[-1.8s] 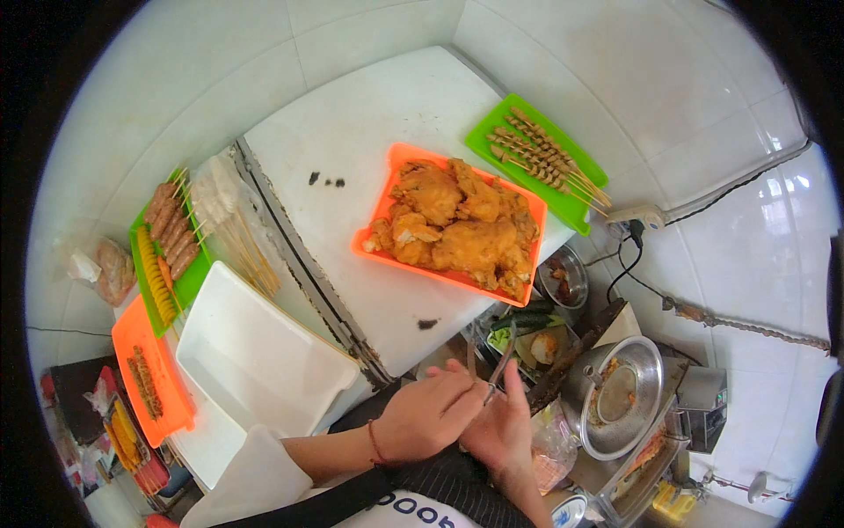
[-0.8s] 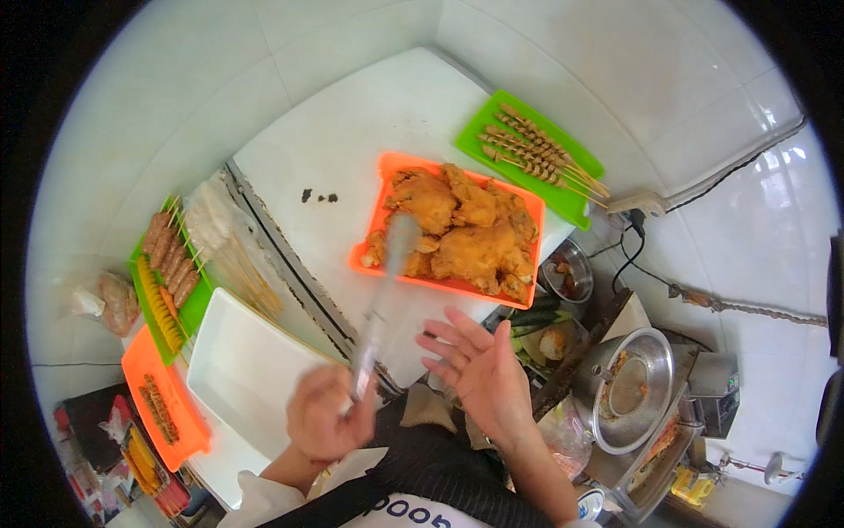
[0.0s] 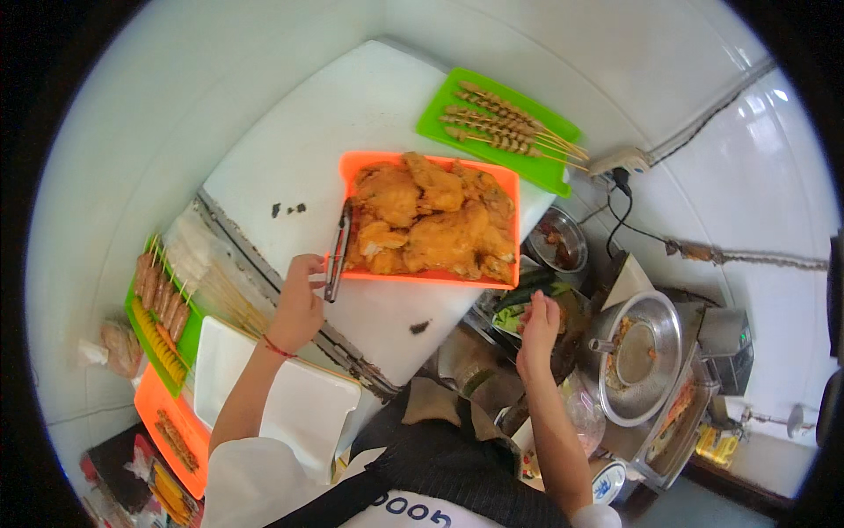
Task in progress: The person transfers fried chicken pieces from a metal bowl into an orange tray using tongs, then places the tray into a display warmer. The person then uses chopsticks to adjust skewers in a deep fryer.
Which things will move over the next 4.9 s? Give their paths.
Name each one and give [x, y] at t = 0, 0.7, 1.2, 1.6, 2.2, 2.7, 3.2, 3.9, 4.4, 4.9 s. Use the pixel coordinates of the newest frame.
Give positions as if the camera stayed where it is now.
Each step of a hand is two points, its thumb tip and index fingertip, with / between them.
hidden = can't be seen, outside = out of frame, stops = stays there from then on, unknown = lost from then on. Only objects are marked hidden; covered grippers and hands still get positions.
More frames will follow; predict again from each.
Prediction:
metal tongs: [339, 251] [330, 259] [320, 282] [314, 461] outside outside outside outside outside outside
orange tray of fried chicken: [430, 220] [431, 233] [436, 258] [401, 397] [339, 474] outside outside outside outside outside
left hand: [315, 294]/[321, 265] [322, 219]/[339, 245] [313, 232]/[335, 249] [284, 438]/[318, 430] outside outside outside outside outside outside
right hand: [540, 292]/[532, 293] [541, 250]/[500, 243] [555, 292]/[514, 273] [573, 394]/[522, 371] [441, 402]/[393, 382] [223, 470]/[249, 478] outside outside outside outside

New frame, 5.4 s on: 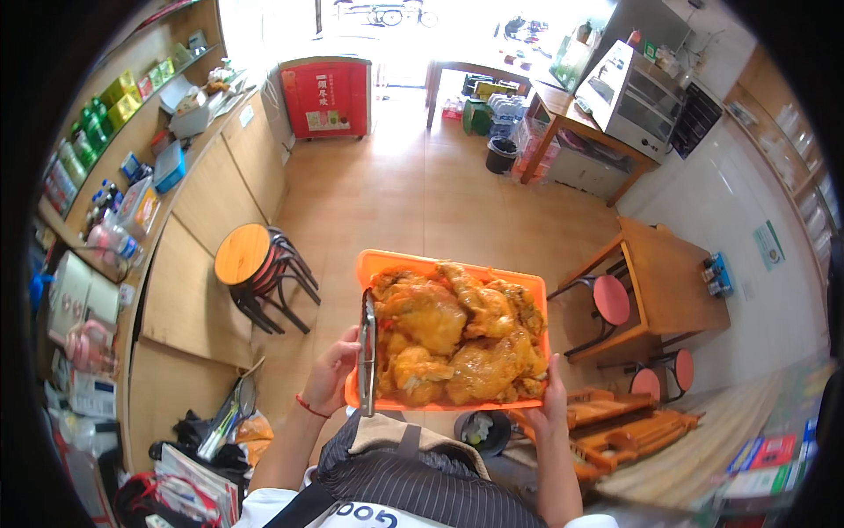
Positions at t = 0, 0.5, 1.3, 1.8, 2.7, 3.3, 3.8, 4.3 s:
metal tongs: [367, 354] [495, 174] [600, 108] [615, 112] hidden hidden [635, 125] [631, 121]
orange tray of fried chicken: [452, 334] [551, 178] [626, 116] [636, 119] hidden hidden [651, 117] [646, 115]
clear lower door of the display warmer: [641, 123] [641, 123] [641, 123] [641, 123] [646, 119] [654, 104] [658, 106] [666, 106]
left hand: [354, 339]/[379, 325] [504, 157]/[514, 171] [601, 100]/[611, 109] [611, 103]/[616, 108] unknown
right hand: [556, 356]/[526, 346] [605, 228]/[588, 220] [659, 142]/[650, 140] [654, 138]/[650, 139] [657, 136]/[660, 136] [669, 108]/[671, 109] stops

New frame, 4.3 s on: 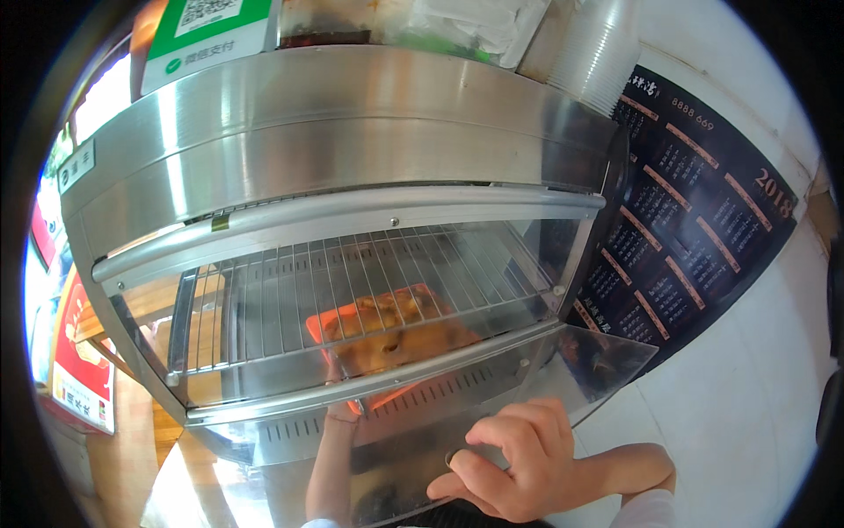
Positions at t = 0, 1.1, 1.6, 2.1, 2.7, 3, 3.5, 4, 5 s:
orange tray of fried chicken: [392, 343] [392, 328] [364, 390] hidden hidden hidden hidden hidden hidden
clear lower door of the display warmer: [402, 442] [353, 471] [354, 447] hidden hidden hidden hidden hidden hidden
left hand: [330, 359]/[345, 344] [328, 305]/[358, 307] outside unknown
right hand: [437, 483]/[475, 457] [442, 496]/[475, 473] [414, 511]/[426, 491] [278, 521]/[278, 501] unknown

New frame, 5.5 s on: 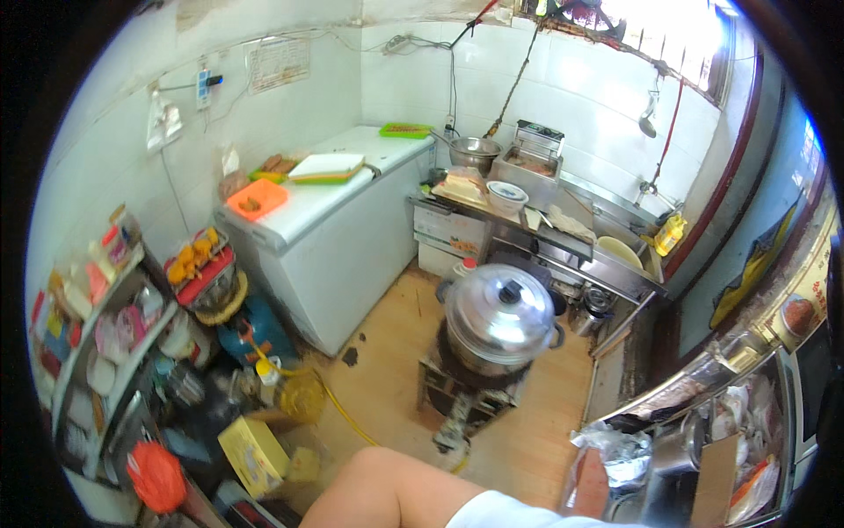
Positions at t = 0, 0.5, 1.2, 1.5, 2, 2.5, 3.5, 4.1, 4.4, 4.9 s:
dark-tipped wooden chopstick: hidden hidden [418, 298] [418, 298] [418, 298] [411, 311] hidden [455, 134] [504, 149] [552, 155]
light wooden chopstick: hidden hidden [479, 186] [479, 186] hidden hidden [483, 192] [471, 145] [510, 171] [548, 165]
left hand: [380, 489]/[379, 487] [337, 392]/[341, 385] [402, 272]/[401, 275] [391, 315]/[388, 318] [414, 311]/[417, 306] [406, 323]/[405, 324] [415, 229]/[415, 236] [447, 161]/[451, 167] [486, 173]/[489, 180] [537, 177]/[539, 185]
right hand: outside [269, 263]/[273, 270] [405, 146]/[402, 146] [401, 285]/[400, 292] [411, 336]/[411, 338] [407, 339]/[409, 342] [486, 200]/[489, 201] [473, 150]/[475, 150] [569, 221]/[568, 235] [584, 221]/[586, 222]

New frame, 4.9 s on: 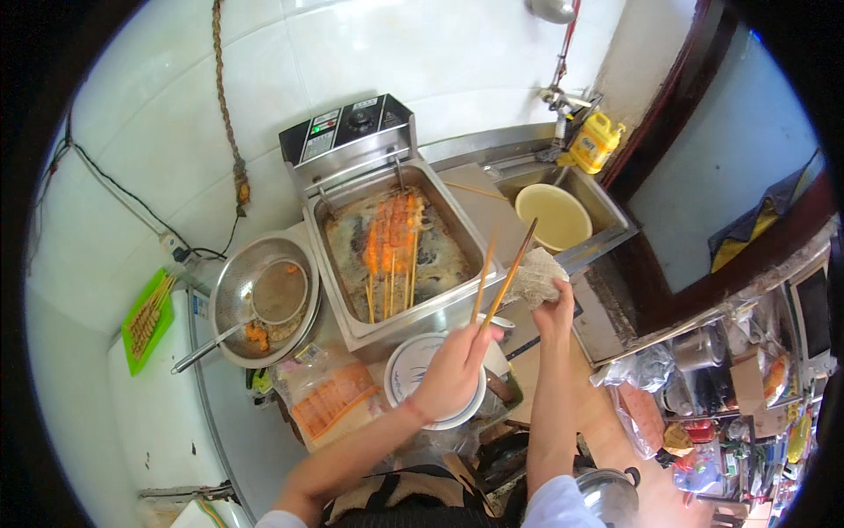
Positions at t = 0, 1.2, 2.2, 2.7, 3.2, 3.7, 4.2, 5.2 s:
dark-tipped wooden chopstick: [508, 280] [588, 281] [473, 342] [443, 206] [434, 195] [406, 183] [395, 184] [354, 197]
light wooden chopstick: [483, 280] [592, 283] [472, 341] [445, 202] [437, 186] [408, 179] [398, 181] [360, 196]
off-white cleaning rag: [534, 279] [564, 289] [525, 248] stops
left hand: [484, 340]/[491, 340] [566, 301]/[559, 329] [484, 384]/[487, 382] outside [97, 488]/[78, 463] [144, 436]/[147, 414] [150, 420]/[155, 397] [158, 403]/[164, 385]
right hand: [557, 278]/[548, 265] [585, 294]/[580, 295] [474, 363]/[464, 347] [447, 186]/[448, 196] [437, 167]/[445, 185] [409, 165]/[419, 181] [399, 163]/[405, 178] [357, 190]/[368, 193]

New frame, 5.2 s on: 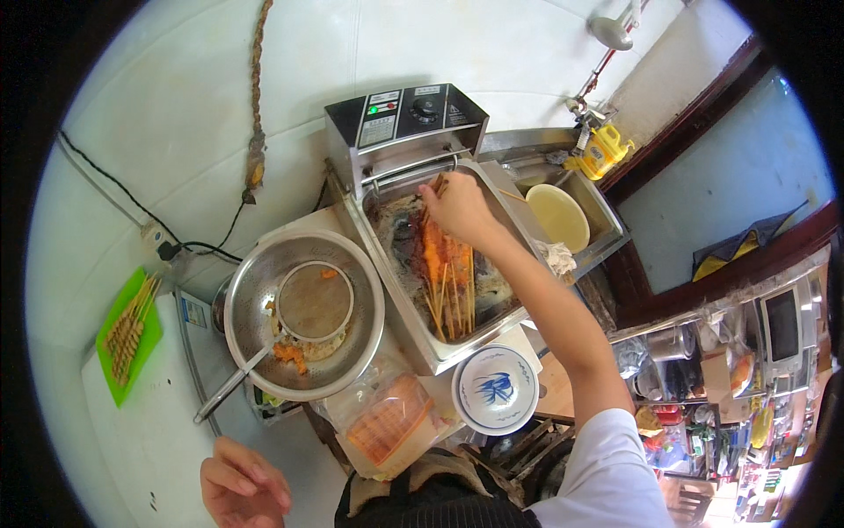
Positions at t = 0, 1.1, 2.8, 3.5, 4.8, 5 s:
dark-tipped wooden chopstick: [433, 202] [467, 207] [467, 262] [479, 229] [481, 279] [492, 293]
light wooden chopstick: [430, 199] [466, 201] [467, 257] [479, 223] [481, 274] [492, 286]
bunch of orange-red meat skewers: [447, 264] [442, 250] [444, 240] [446, 249] [445, 249] [441, 253]
left hand: [264, 519]/[241, 479] [243, 504]/[228, 465] outside/[286, 521] outside/[287, 525] outside/[288, 518] outside/[290, 517]
right hand: [423, 190]/[432, 195] [473, 183]/[468, 198] [517, 251]/[505, 256] [488, 203]/[478, 217] [504, 254]/[493, 263] [505, 269]/[494, 278]

